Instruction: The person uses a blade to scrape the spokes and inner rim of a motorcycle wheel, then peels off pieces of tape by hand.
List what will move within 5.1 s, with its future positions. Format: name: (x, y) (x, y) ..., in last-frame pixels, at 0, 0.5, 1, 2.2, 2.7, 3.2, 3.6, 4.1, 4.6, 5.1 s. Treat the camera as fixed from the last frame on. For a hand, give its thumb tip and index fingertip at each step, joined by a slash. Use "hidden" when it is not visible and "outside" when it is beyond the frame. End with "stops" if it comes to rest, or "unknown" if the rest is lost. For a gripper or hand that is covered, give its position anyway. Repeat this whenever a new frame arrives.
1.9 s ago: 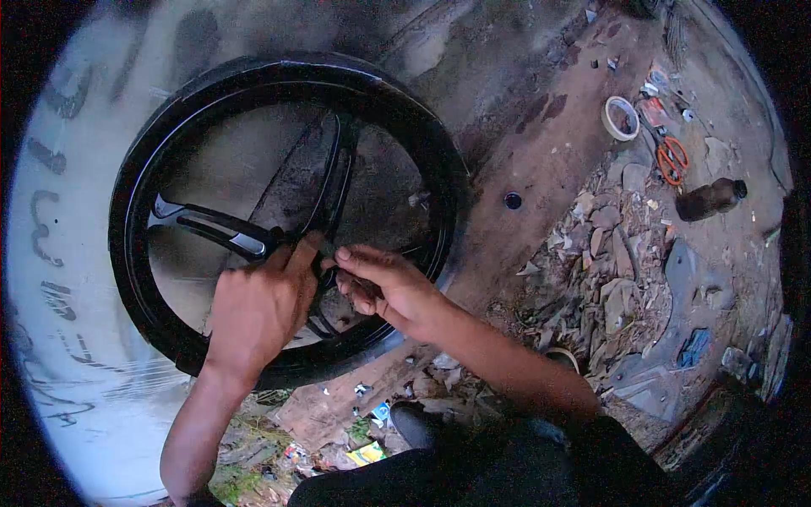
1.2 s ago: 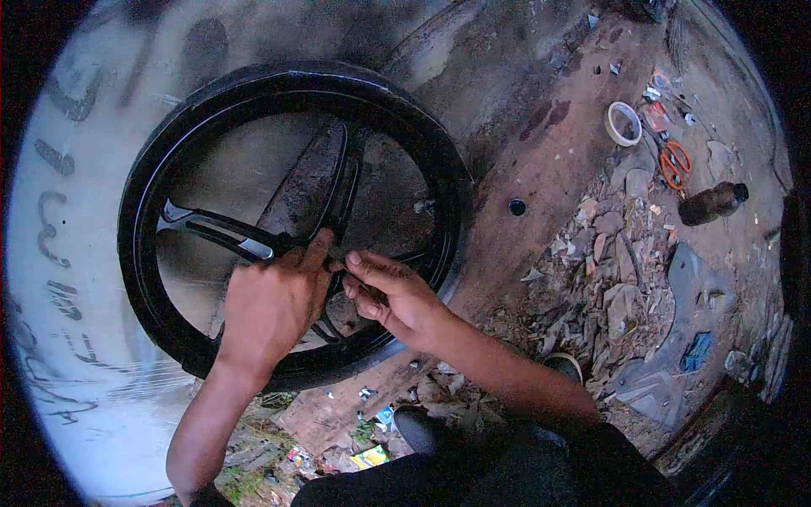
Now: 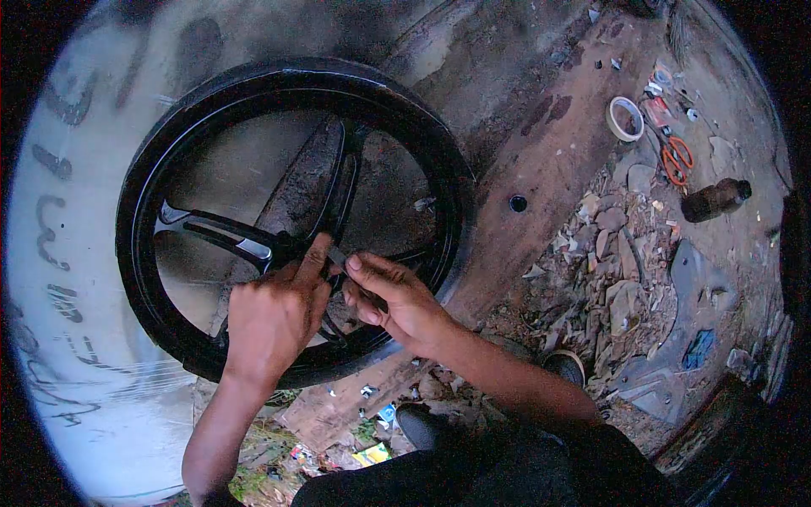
paint-covered tape scrap: hidden hidden hidden (337, 223) (341, 220) (341, 212) (311, 167) (326, 322) (338, 382) (356, 391)
left hand: (316, 286)/(321, 239) (313, 272)/(319, 234) (314, 264)/(327, 235) (326, 228)/(327, 217) (326, 224)/(326, 212) (329, 217)/(327, 206) (296, 194)/(290, 173) (238, 391)/(251, 389) (341, 397)/(340, 380) (367, 404)/(365, 388)
right hand: (357, 256)/(347, 280) (358, 257)/(340, 274) (359, 255)/(340, 269) (543, 383)/(537, 387) (543, 391)/(535, 397) (540, 389)/(532, 394) (542, 390)/(533, 394) (540, 393)/(529, 398) (540, 400)/(528, 400) (520, 385)/(514, 384)

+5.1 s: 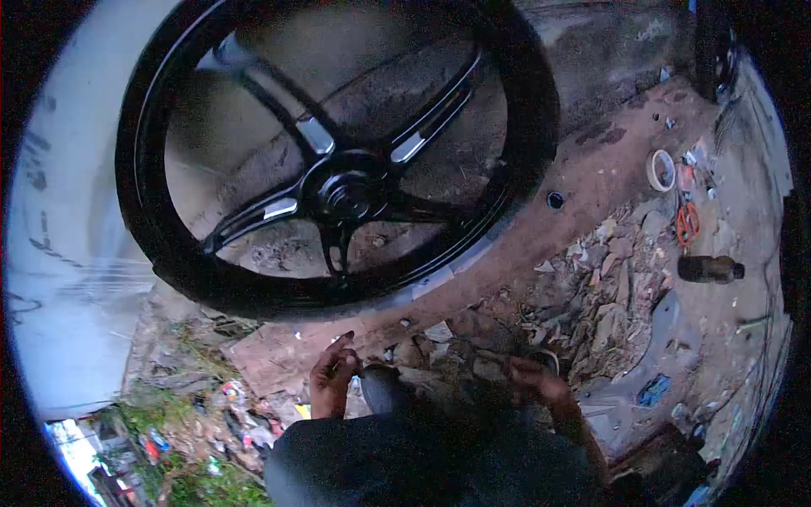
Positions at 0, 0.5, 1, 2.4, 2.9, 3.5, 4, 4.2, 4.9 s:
flat metal blade: hidden (427, 277) (268, 256) (202, 226) (201, 224) (199, 228) (202, 243) (217, 244) (211, 259)
paint-covered tape scrap: (342, 340) (358, 365) (342, 367) (323, 342) stops
left hand: (352, 358)/(351, 339) (358, 371)/(360, 364) (344, 368)/(340, 357) (322, 345)/(326, 343) stops
right hand: (510, 371)/(501, 370) (426, 296)/(429, 284) (262, 271)/(279, 265) (199, 237)/(201, 212) (192, 241)/(208, 212) (192, 247)/(202, 221) (200, 263)/(208, 240) (213, 250)/(211, 236) (208, 256)/(197, 244)

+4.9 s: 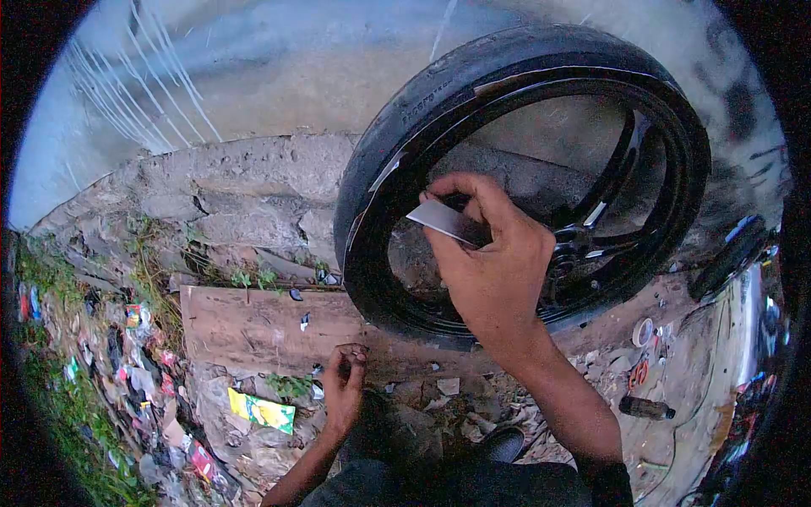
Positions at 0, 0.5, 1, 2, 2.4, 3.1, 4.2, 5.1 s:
flat metal blade: (449, 223) (446, 245) (479, 285) hidden hidden hidden hidden (628, 317)
paint-covered tape scrap: (360, 352) (361, 331) (372, 343) hidden hidden hidden hidden hidden
paint-covered tape scrap: hidden (430, 197) (430, 197) (430, 197) (430, 199) (423, 199) (316, 343) (365, 366)
left hand: (359, 357)/(362, 356) (359, 338)/(362, 334) (366, 351)/(362, 344) (443, 226)/(429, 205) (436, 230)/(436, 202) (435, 214)/(437, 200) (304, 358)/(294, 360) (354, 350)/(357, 368)
right hand: (433, 213)/(444, 191) (434, 233)/(445, 211) (464, 274)/(478, 255) (482, 442)/(482, 424) (471, 451)/(468, 443) (471, 452)/(472, 443) (483, 438)/(486, 429) (621, 324)/(612, 323)

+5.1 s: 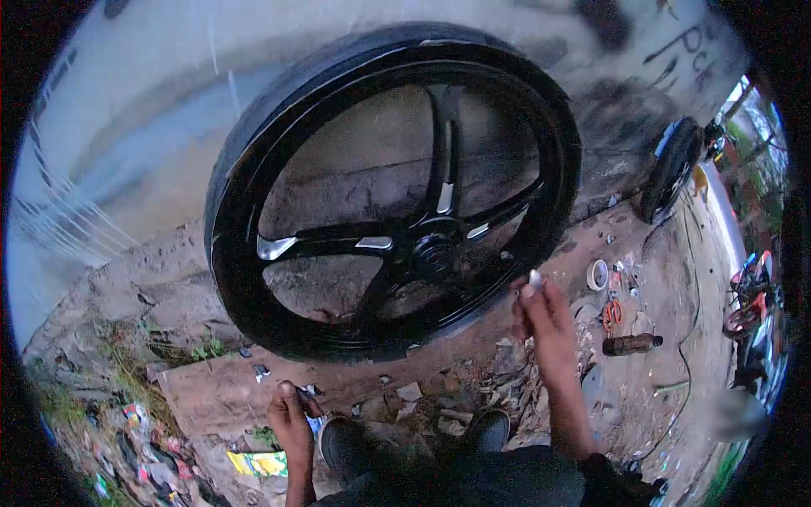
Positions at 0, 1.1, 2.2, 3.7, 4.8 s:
flat metal blade: (533, 280) (474, 123) (469, 120) (490, 125) (480, 123)
left hand: (290, 385)/(301, 400) (346, 421)/(343, 419) stops
right hand: (526, 289)/(519, 291) (466, 133)/(480, 108) (458, 127)/(462, 97) (491, 135)/(491, 109) (464, 118)/(473, 93)

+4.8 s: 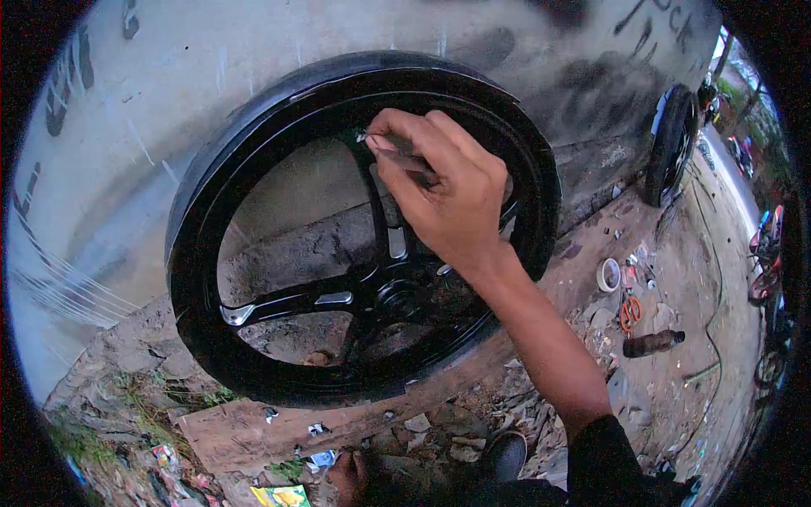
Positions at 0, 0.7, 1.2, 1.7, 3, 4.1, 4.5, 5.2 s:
flat metal blade: (403, 160) (414, 158) (422, 162) (490, 222) (457, 422) (409, 180) (430, 175) (470, 187)
paint-covered tape scrap: (362, 134) (374, 133) (384, 136) (445, 189) (413, 452) hidden hidden hidden
thin tape strip: hidden hidden hidden (370, 147) (370, 147) (378, 141) (383, 139) (403, 151)
left hand: (356, 453)/(356, 455) (358, 454)/(355, 460) (357, 454)/(356, 462) (357, 453)/(355, 457) (404, 452)/(402, 443) (387, 470)/(380, 459) (383, 465)/(375, 457) (376, 456)/(371, 459)
right hand: (386, 158)/(385, 128) (395, 149)/(396, 131) (401, 152)/(404, 134) (462, 200)/(473, 193) (432, 435)/(422, 423) (385, 151)/(379, 123) (395, 156)/(396, 133) (426, 163)/(431, 148)

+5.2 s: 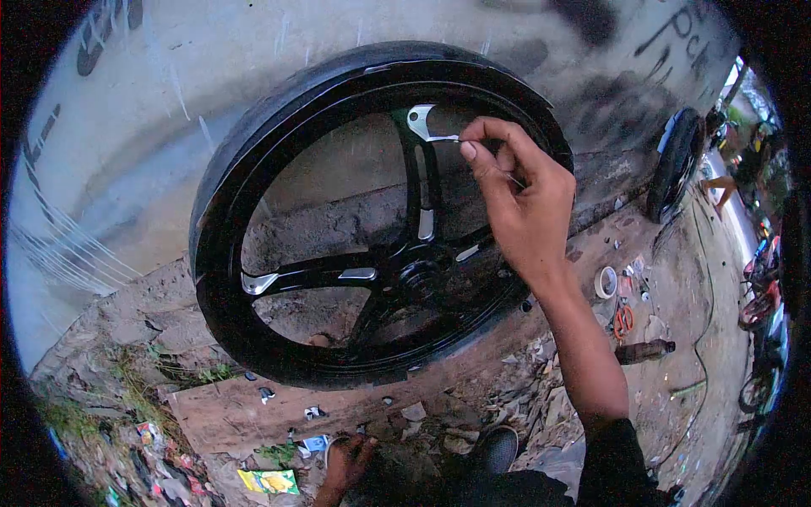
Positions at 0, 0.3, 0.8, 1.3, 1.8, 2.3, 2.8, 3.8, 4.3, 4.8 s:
flat metal blade: (507, 176) (520, 185) (513, 377) (517, 385) (542, 349) (483, 397) (501, 375) (546, 189) (548, 63) (575, 102)
thin tape strip: (445, 138) (458, 148) hidden hidden hidden hidden hidden hidden hidden hidden
left hand: (373, 442)/(367, 446) (374, 439)/(368, 442) (431, 420)/(427, 402) (432, 425)/(424, 418) (387, 446)/(379, 436) (384, 428)/(381, 430) (375, 427)/(375, 421) (318, 392)/(307, 376) (353, 387)/(352, 376) (319, 399)/(317, 399)
right hand: (470, 150)/(476, 137) (491, 157)/(495, 149) (482, 372)/(484, 367) (497, 390)/(494, 383) (525, 348)/(521, 344) (472, 400)/(467, 399) (490, 377)/(485, 373) (622, 199)/(615, 181) (548, 74)/(548, 61) (572, 109)/(554, 113)

